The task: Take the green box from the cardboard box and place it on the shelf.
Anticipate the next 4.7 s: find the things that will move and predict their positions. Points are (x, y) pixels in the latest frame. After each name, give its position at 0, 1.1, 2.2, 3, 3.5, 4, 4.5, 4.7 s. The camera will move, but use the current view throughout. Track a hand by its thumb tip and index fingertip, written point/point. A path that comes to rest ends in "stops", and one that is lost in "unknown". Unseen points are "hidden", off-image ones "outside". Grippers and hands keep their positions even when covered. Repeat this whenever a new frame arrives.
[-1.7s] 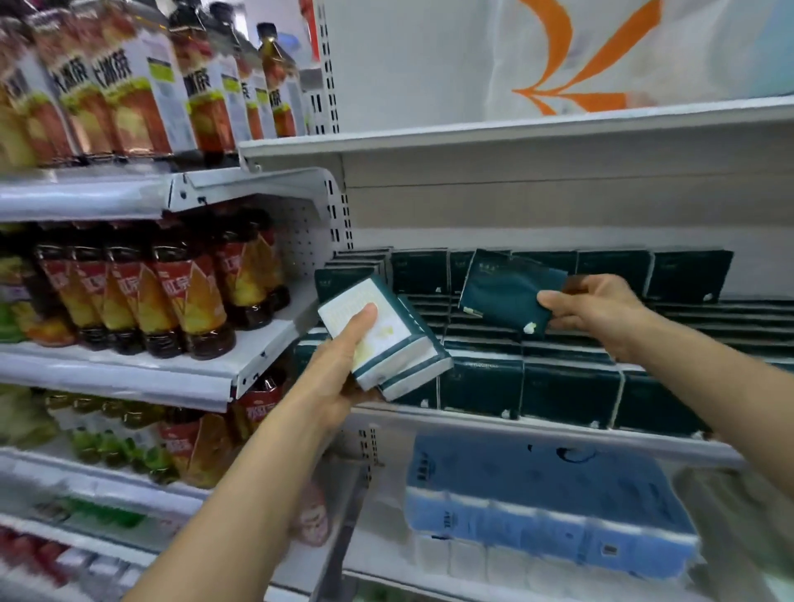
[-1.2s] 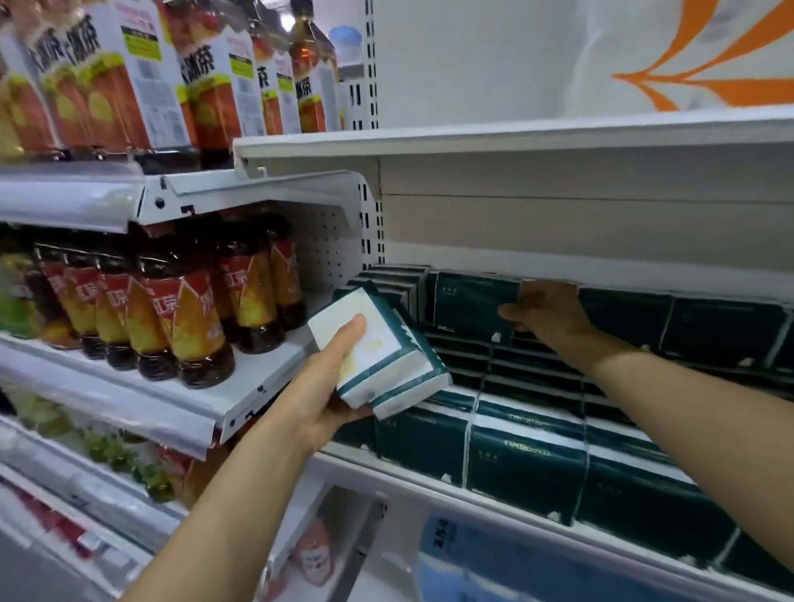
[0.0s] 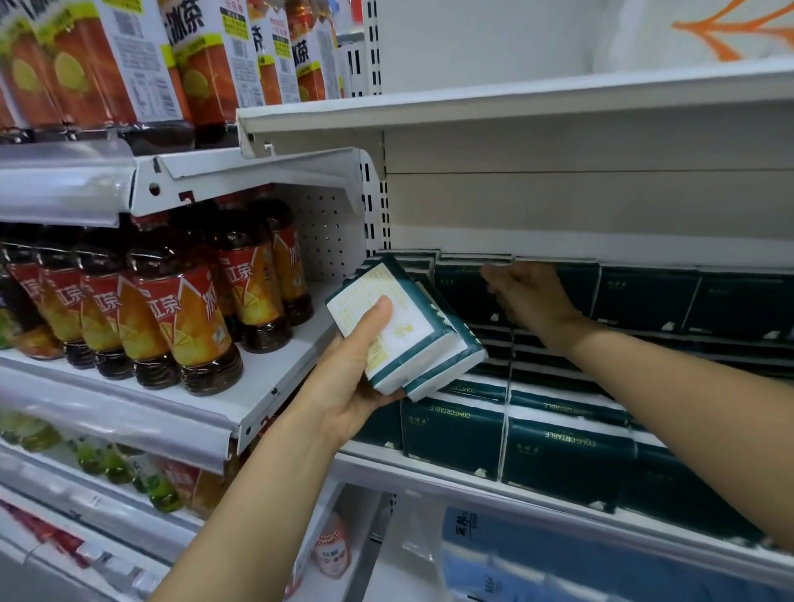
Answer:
green tissue pack: (388, 323) (454, 316) (553, 297) (563, 290) stops
green tissue pack: (447, 354) (412, 356) (437, 339) (452, 334) (476, 312) (559, 331) (682, 307) (655, 304)
left hand: (395, 307)/(399, 313) (439, 310)/(413, 304) (432, 313)/(431, 315) (432, 309)/(440, 314) (414, 318)/(416, 314) (514, 339)/(511, 320) (588, 308)/(559, 301) (585, 302)/(550, 295)
right hand: (482, 264)/(488, 289) (528, 310)/(513, 274) (571, 313)/(587, 303) (516, 362)/(510, 285) (507, 329)/(508, 317) (593, 339)/(592, 336) (715, 318)/(744, 325) (691, 312)/(703, 305)

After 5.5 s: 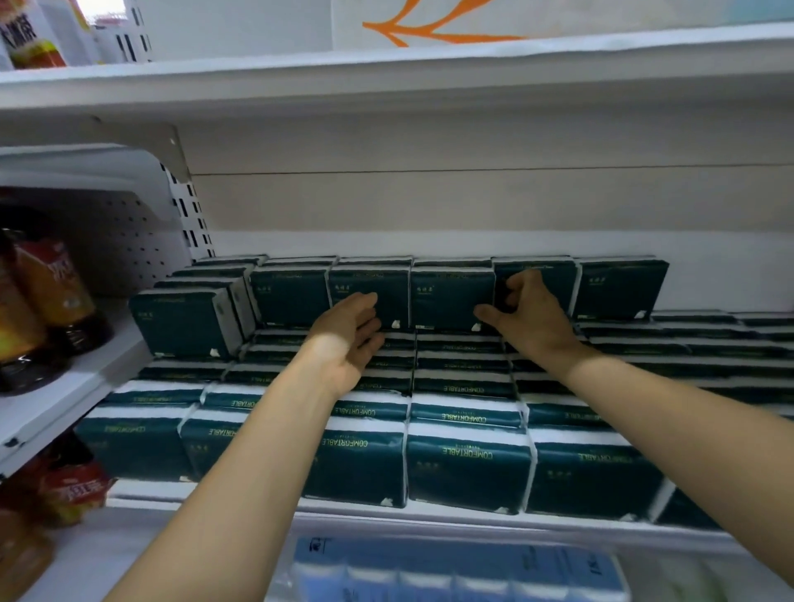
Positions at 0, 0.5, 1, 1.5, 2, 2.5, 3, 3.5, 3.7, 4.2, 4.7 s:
left hand: (377, 301)/(369, 299) (436, 324)/(448, 319) (776, 565)/outside outside outside outside outside outside outside outside outside
right hand: (476, 304)/(507, 283) (571, 330)/(571, 331) outside outside outside outside outside outside outside outside outside

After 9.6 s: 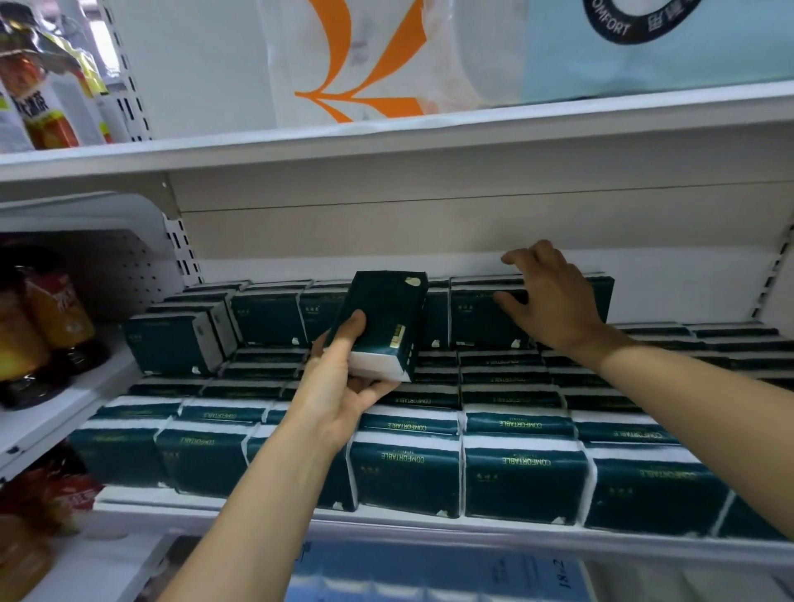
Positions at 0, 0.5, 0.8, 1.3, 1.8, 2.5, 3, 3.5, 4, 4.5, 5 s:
green tissue pack: (383, 320) (403, 332) (441, 345) (556, 343) (615, 303) (575, 315) stops
green tissue pack: hidden (353, 317) (379, 348) (478, 325) (476, 327) (486, 321) (543, 313) (623, 290) (674, 323) (689, 285) (639, 304)
left hand: (369, 318)/(362, 326) (374, 327)/(382, 336) (399, 335)/(410, 345) (510, 322)/(497, 314) (497, 323)/(478, 319) (506, 316)/(495, 318) (566, 296)/(550, 301) (565, 248)/(611, 281) (679, 280)/(662, 293) (626, 307)/(596, 293) (618, 310)/(591, 293)
right hand: (497, 295)/(507, 263) (406, 356)/(413, 328) (453, 364)/(466, 334) (556, 343)/(543, 304) (641, 320)/(633, 300) (595, 327)/(612, 326) (620, 324)/(626, 258) (684, 289)/(663, 273) (706, 296)/(681, 282) (720, 301)/(720, 286) (671, 313)/(692, 298)

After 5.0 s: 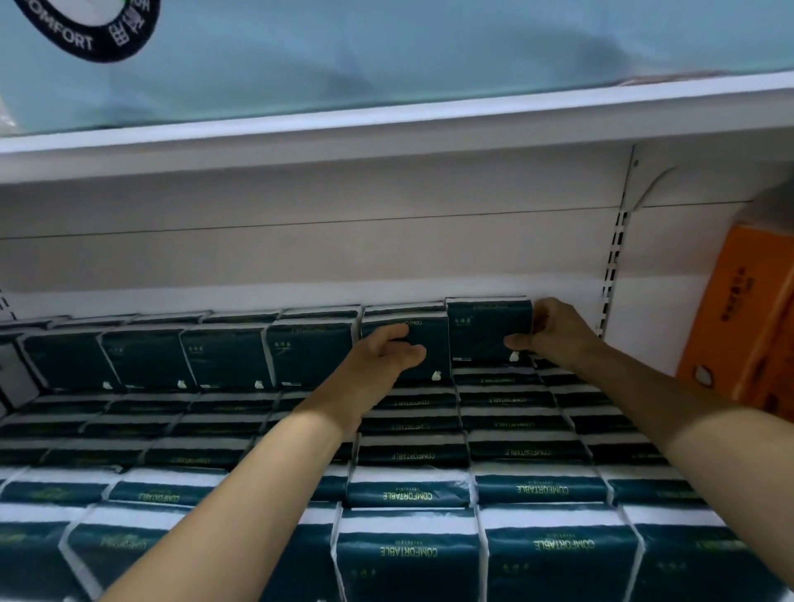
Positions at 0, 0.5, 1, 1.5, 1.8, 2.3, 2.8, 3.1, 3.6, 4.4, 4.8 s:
left hand: (422, 347)/(412, 327) (423, 348)/(411, 330) (460, 406)/(470, 394) outside outside outside outside outside outside outside outside
right hand: (505, 344)/(524, 328) (505, 346)/(535, 324) (585, 392)/(591, 365) outside outside outside outside outside outside outside outside

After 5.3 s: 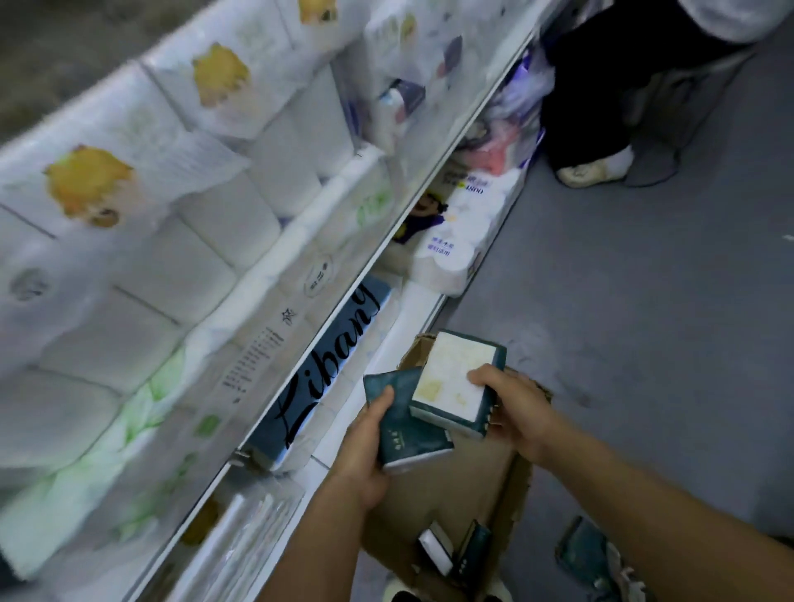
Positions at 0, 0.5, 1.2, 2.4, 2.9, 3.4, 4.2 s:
green tissue pack: (458, 381) (384, 300) hidden hidden hidden hidden hidden
green tissue pack: (407, 418) (355, 362) hidden hidden hidden hidden hidden
left hand: (399, 391)/(411, 397) (340, 310)/(352, 318) unknown
right hand: (466, 374)/(467, 376) (398, 350)/(425, 300) unknown

